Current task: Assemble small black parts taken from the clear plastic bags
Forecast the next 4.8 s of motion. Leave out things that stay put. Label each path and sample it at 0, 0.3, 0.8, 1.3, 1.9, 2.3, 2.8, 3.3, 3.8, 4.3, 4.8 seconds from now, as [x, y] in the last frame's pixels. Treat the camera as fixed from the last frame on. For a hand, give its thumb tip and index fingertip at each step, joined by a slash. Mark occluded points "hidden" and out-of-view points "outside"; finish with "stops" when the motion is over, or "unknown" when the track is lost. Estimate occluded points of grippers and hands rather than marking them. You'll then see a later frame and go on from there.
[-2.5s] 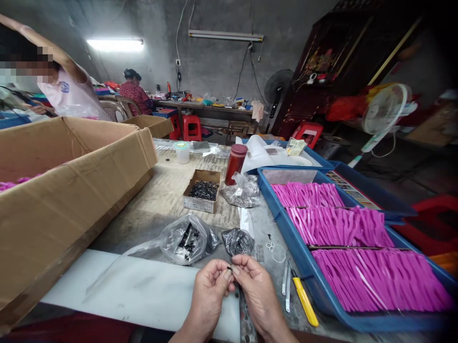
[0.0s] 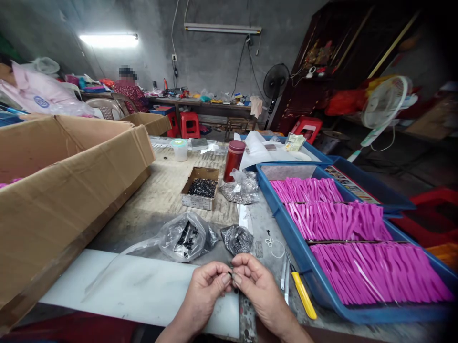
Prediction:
left hand: [234, 275]/[234, 280] [234, 277]/[234, 284] [232, 277]/[234, 283] [232, 275]/[234, 282] [197, 186]/[198, 178] [184, 229]/[191, 235] [190, 240]/[193, 245] [188, 242]/[193, 247] [189, 241]/[198, 240] [189, 242]/[196, 239] [193, 246]/[199, 241]
right hand: [233, 274]/[234, 266] [233, 275]/[233, 265] [230, 274]/[232, 264] [232, 272]/[232, 257] [241, 263]/[239, 253] [244, 264]/[243, 255] [243, 266]/[241, 257] [251, 250]/[246, 248] [242, 243]/[237, 248] [244, 243]/[239, 249] [245, 245]/[234, 243]

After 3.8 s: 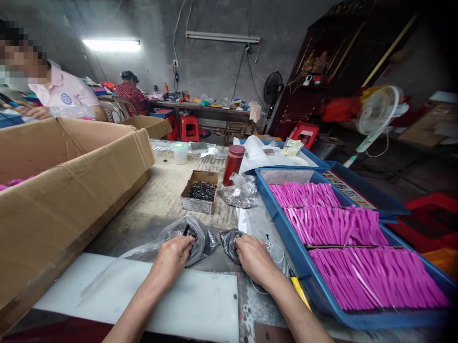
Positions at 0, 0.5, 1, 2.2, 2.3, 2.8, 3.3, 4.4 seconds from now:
small black part: hidden [193, 242] [195, 246] [227, 275] stops
left hand: [189, 244]/[198, 244] [189, 246]/[196, 243] [193, 250]/[199, 245] [225, 281]/[229, 266] [224, 281]/[230, 266] [224, 283]/[230, 266] [222, 283]/[232, 267] [222, 285]/[233, 268]
right hand: [241, 247]/[236, 253] [244, 247]/[239, 253] [245, 250]/[234, 248] [233, 271]/[232, 278] [232, 272]/[232, 280] [232, 273]/[233, 283] [232, 275]/[234, 286] [234, 276]/[235, 289]

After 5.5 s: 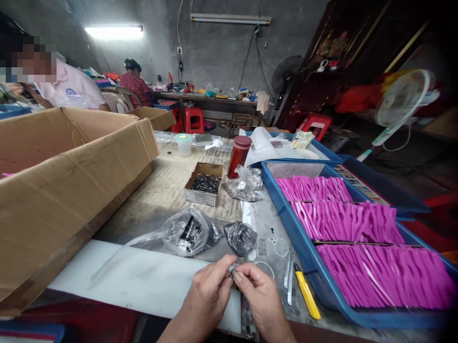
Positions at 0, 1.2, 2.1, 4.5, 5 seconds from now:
left hand: [226, 277]/[236, 260] [200, 187]/[204, 176] [192, 236]/[197, 238] unknown
right hand: [234, 273]/[233, 281] [247, 239]/[240, 241] [241, 240]/[239, 244] unknown

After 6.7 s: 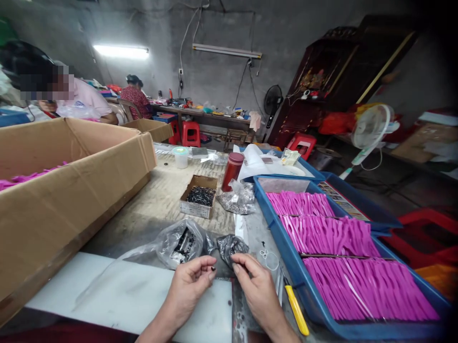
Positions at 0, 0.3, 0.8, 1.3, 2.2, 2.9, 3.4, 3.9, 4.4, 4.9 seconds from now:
small black part: [213, 269] [220, 273] [223, 276] [226, 275] [225, 278] stops
left hand: [217, 275]/[217, 264] [222, 277]/[220, 273] [222, 276]/[224, 276] [224, 273]/[227, 273] [219, 282]/[224, 294] [218, 281]/[219, 298] [222, 279]/[223, 296] [222, 282]/[223, 300] stops
right hand: [237, 265]/[229, 261] [230, 276]/[221, 274] [227, 280]/[227, 272] [230, 275]/[233, 264] [226, 282]/[230, 269] [228, 284]/[225, 275] [226, 286]/[225, 275] stops

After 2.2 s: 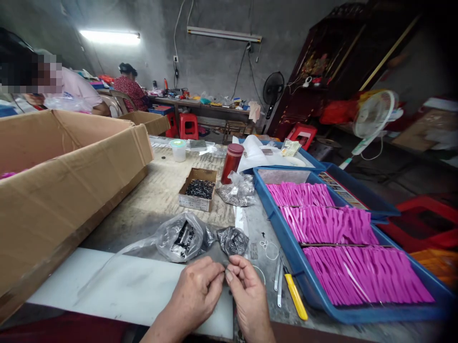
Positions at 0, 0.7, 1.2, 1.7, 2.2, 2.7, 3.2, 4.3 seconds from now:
left hand: [220, 273]/[224, 284] [218, 272]/[219, 289] [222, 271]/[223, 287] [222, 273]/[224, 290] [223, 274]/[225, 290] [223, 275]/[225, 290] [222, 276]/[224, 291] [222, 281]/[224, 296]
right hand: [226, 273]/[230, 260] [228, 274]/[225, 266] stops

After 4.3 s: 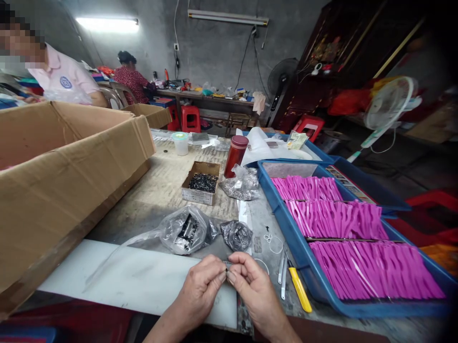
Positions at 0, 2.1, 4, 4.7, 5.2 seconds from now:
left hand: [226, 273]/[229, 288] [190, 227]/[193, 232] [192, 230]/[197, 232] [192, 232]/[197, 236] [194, 232]/[192, 231]
right hand: [231, 273]/[229, 262] [245, 258]/[242, 252] [240, 239]/[237, 245] [241, 238]/[234, 241] [242, 241]/[233, 239]

